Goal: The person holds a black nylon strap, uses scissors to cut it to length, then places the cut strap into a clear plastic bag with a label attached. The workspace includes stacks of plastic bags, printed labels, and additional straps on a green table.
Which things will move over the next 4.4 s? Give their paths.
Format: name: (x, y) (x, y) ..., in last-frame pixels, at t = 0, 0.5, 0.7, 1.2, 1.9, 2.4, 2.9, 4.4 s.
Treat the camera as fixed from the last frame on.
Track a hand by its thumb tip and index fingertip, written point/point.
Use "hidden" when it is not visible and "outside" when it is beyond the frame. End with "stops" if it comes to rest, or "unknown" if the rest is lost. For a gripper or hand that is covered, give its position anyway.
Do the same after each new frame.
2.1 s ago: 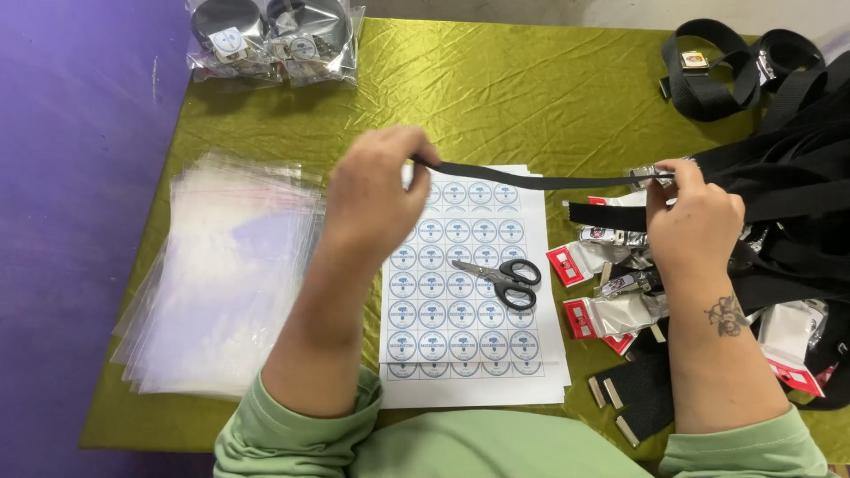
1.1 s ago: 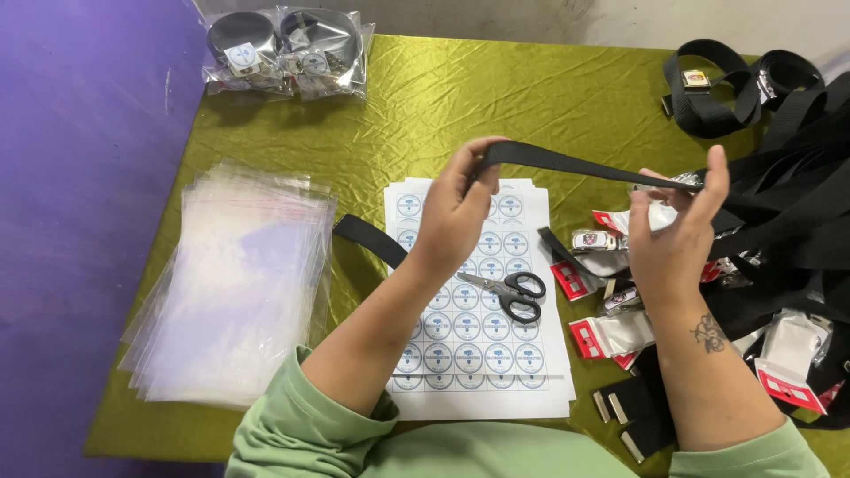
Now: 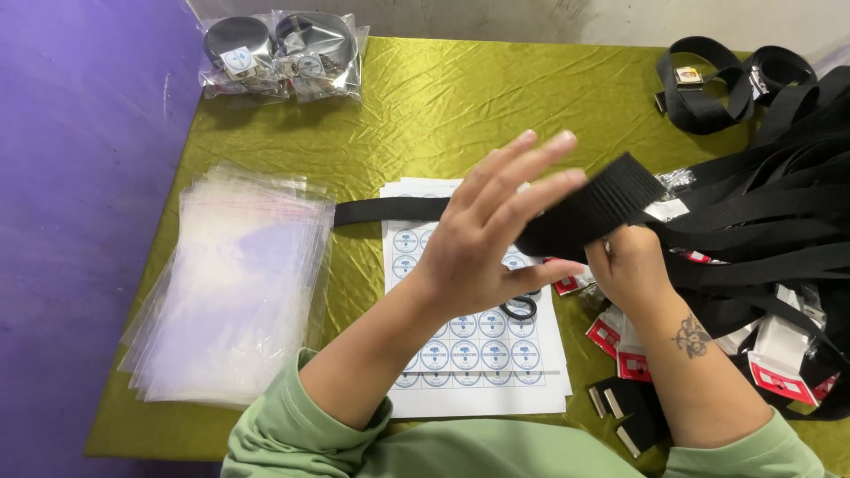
black nylon strap with yellow buckle: (598, 206) (403, 90) (374, 83) (342, 89) (309, 97) (391, 119) (401, 116) (429, 213)
left hand: (582, 268)/(576, 180) (394, 138)/(379, 126) (352, 136)/(333, 119) (362, 161)/(305, 125) (370, 143)/(310, 80) (434, 189)/(411, 104) (416, 178)/(402, 101) (410, 167)/(406, 196)
right hand: (599, 235)/(604, 241) (578, 223)/(605, 172) (607, 199)/(601, 191) (592, 233)/(574, 212) (788, 240)/(761, 203) (567, 246)/(563, 226) (505, 257)/(490, 238) (532, 263)/(512, 279)

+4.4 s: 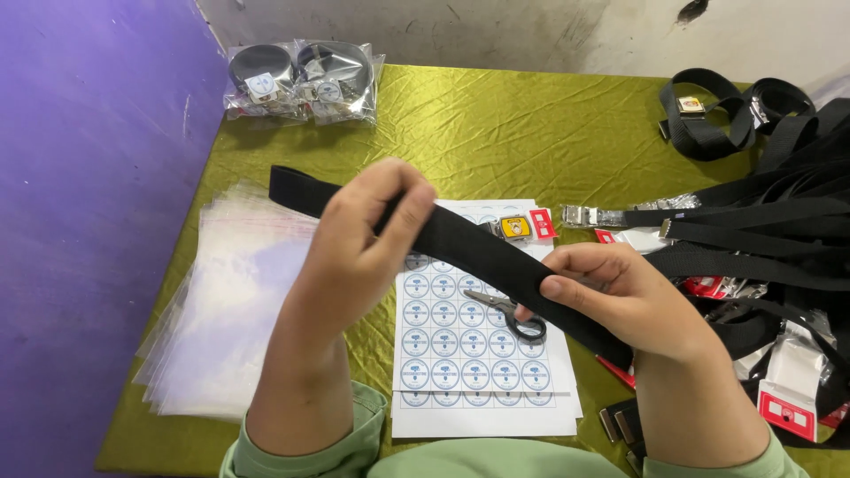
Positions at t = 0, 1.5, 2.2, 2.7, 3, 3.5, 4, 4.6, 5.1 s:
black nylon strap with yellow buckle: (445, 236) (505, 220) (504, 213) (504, 214) (501, 214) (481, 217) (464, 211) (471, 218) (475, 220)
left hand: (430, 195)/(425, 221) (501, 227)/(497, 238) (509, 286)/(480, 298) (495, 254)/(488, 283) (516, 279)/(523, 259) (503, 249)/(503, 246) (481, 234)/(460, 252) (482, 241)/(441, 267) (487, 237)/(468, 255)
right hand: (543, 285)/(523, 301) (539, 296)/(541, 286) (529, 298)/(537, 279) (532, 300)/(524, 250) (532, 297)/(526, 287) (528, 296)/(526, 286) (520, 316)/(528, 323) (502, 335)/(500, 340) (493, 341)/(490, 332)

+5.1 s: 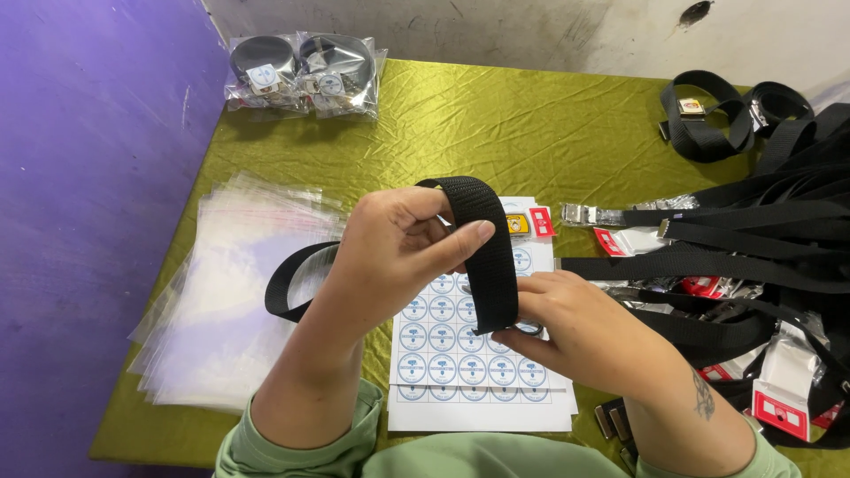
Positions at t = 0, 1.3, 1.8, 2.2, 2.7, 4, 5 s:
black nylon strap with yellow buckle: (478, 215) (453, 225) (464, 222) (468, 201) (481, 196) (492, 203) (482, 225)
black-handled scissors: (523, 324) (509, 306) (536, 242) (555, 227) (536, 231) (550, 242) (533, 277)
left hand: (491, 232)/(471, 249) (461, 194)/(447, 135) (459, 186)/(460, 145) (456, 190)/(447, 160) (472, 204)/(467, 166) (492, 210)/(482, 162) (468, 199)/(460, 162)
right hand: (493, 336)/(490, 328) (533, 314)/(532, 300) (541, 260)/(548, 245) (522, 273)/(564, 211) (512, 265)/(567, 233) (518, 269)/(535, 248) (516, 309)/(527, 299)

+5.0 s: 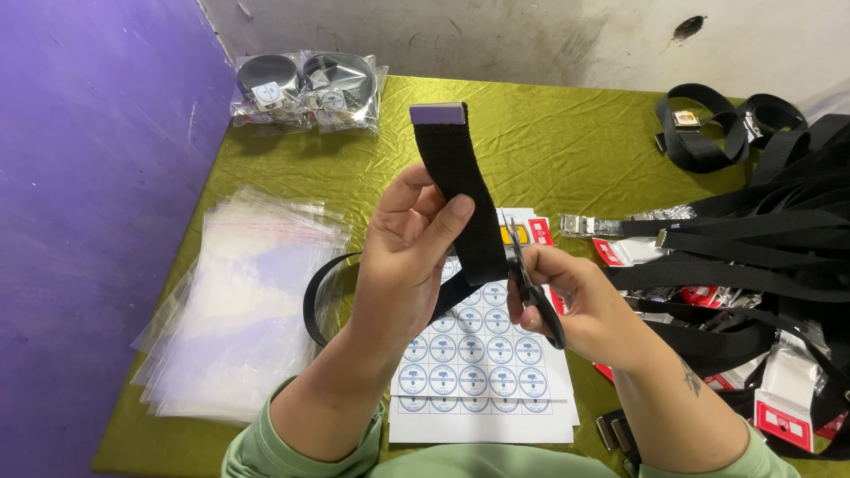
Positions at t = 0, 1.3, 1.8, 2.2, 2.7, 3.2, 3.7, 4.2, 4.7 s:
black nylon strap with yellow buckle: (478, 232) (481, 223) (500, 209) (518, 214) (525, 214) (520, 214) (535, 232) (524, 210) (473, 187)
black-handled scissors: (526, 281) (536, 250) (545, 243) (556, 242) (560, 238) (562, 236) (640, 208) (677, 203) (585, 244)
left hand: (463, 208)/(455, 172) (468, 200)/(459, 176) (500, 223)/(490, 196) (516, 237)/(511, 209) (523, 238)/(518, 211) (520, 238)/(515, 210) (518, 231)/(522, 180) (549, 276)/(514, 295) (502, 222)/(488, 160)
right hand: (512, 315)/(523, 305) (507, 286)/(553, 258) (516, 276)/(565, 257) (526, 266)/(576, 252) (534, 258)/(577, 251) (532, 259)/(578, 262) (597, 226)/(603, 223) (617, 220)/(622, 218) (536, 268)/(547, 258)

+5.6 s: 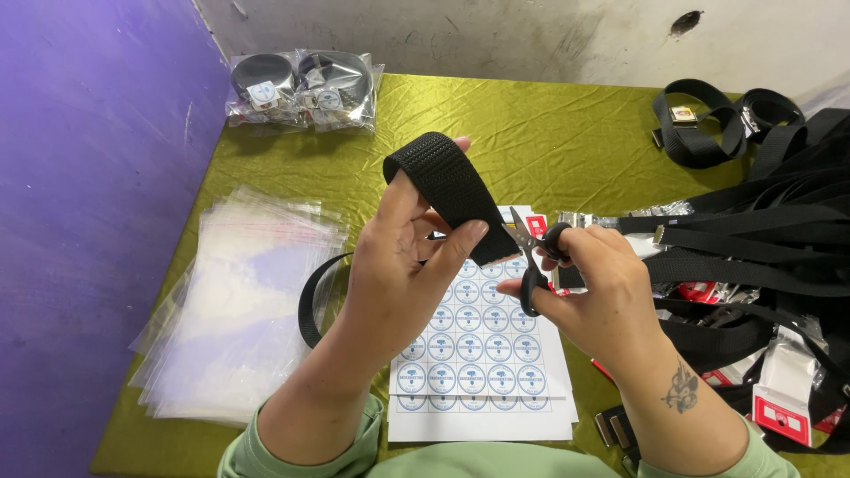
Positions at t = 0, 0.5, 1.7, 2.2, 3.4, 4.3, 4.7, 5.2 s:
black nylon strap with yellow buckle: (446, 179) (455, 183) (410, 164) (422, 172) (453, 179) (451, 182) (452, 181) (466, 185)
black-handled scissors: (534, 252) (536, 257) (532, 271) (522, 269) (543, 269) (526, 267) (531, 268) (535, 264)
left hand: (480, 226)/(458, 147) (489, 232)/(467, 153) (435, 209)/(405, 139) (446, 217)/(424, 142) (460, 211)/(453, 166) (466, 222)/(445, 163) (466, 221)/(447, 164) (475, 227)/(459, 166)
right hand: (500, 287)/(554, 265) (505, 275)/(565, 281) (520, 294)/(540, 290) (491, 318)/(538, 286) (512, 285)/(527, 289) (496, 300)/(549, 286) (505, 290)/(562, 300) (498, 302)/(548, 277)

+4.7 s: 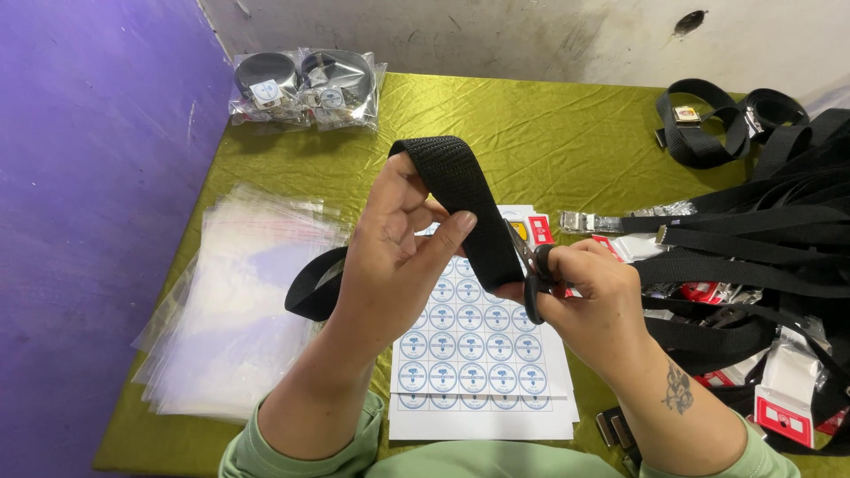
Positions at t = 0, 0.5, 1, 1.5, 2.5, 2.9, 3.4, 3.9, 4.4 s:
black nylon strap with yellow buckle: (454, 179) (468, 183) (487, 184) (493, 184) (448, 155) (443, 155) (458, 173) (384, 145) (440, 145)
black-handled scissors: (533, 267) (537, 263) (541, 261) (562, 257) (530, 281) (537, 257) (556, 263) (535, 270) (546, 264)
left hand: (467, 219)/(449, 162) (477, 225)/(461, 164) (496, 236)/(481, 176) (492, 231)/(477, 163) (457, 200)/(409, 125) (456, 205)/(406, 131) (478, 216)/(466, 138) (395, 177)/(389, 120) (469, 218)/(468, 186)
right hand: (507, 289)/(564, 299) (500, 301)/(550, 276) (505, 289)/(560, 286) (527, 277)/(541, 282) (509, 300)/(542, 292) (501, 295)/(554, 277) (518, 280)/(527, 274) (517, 286)/(523, 280) (512, 277)/(517, 263)

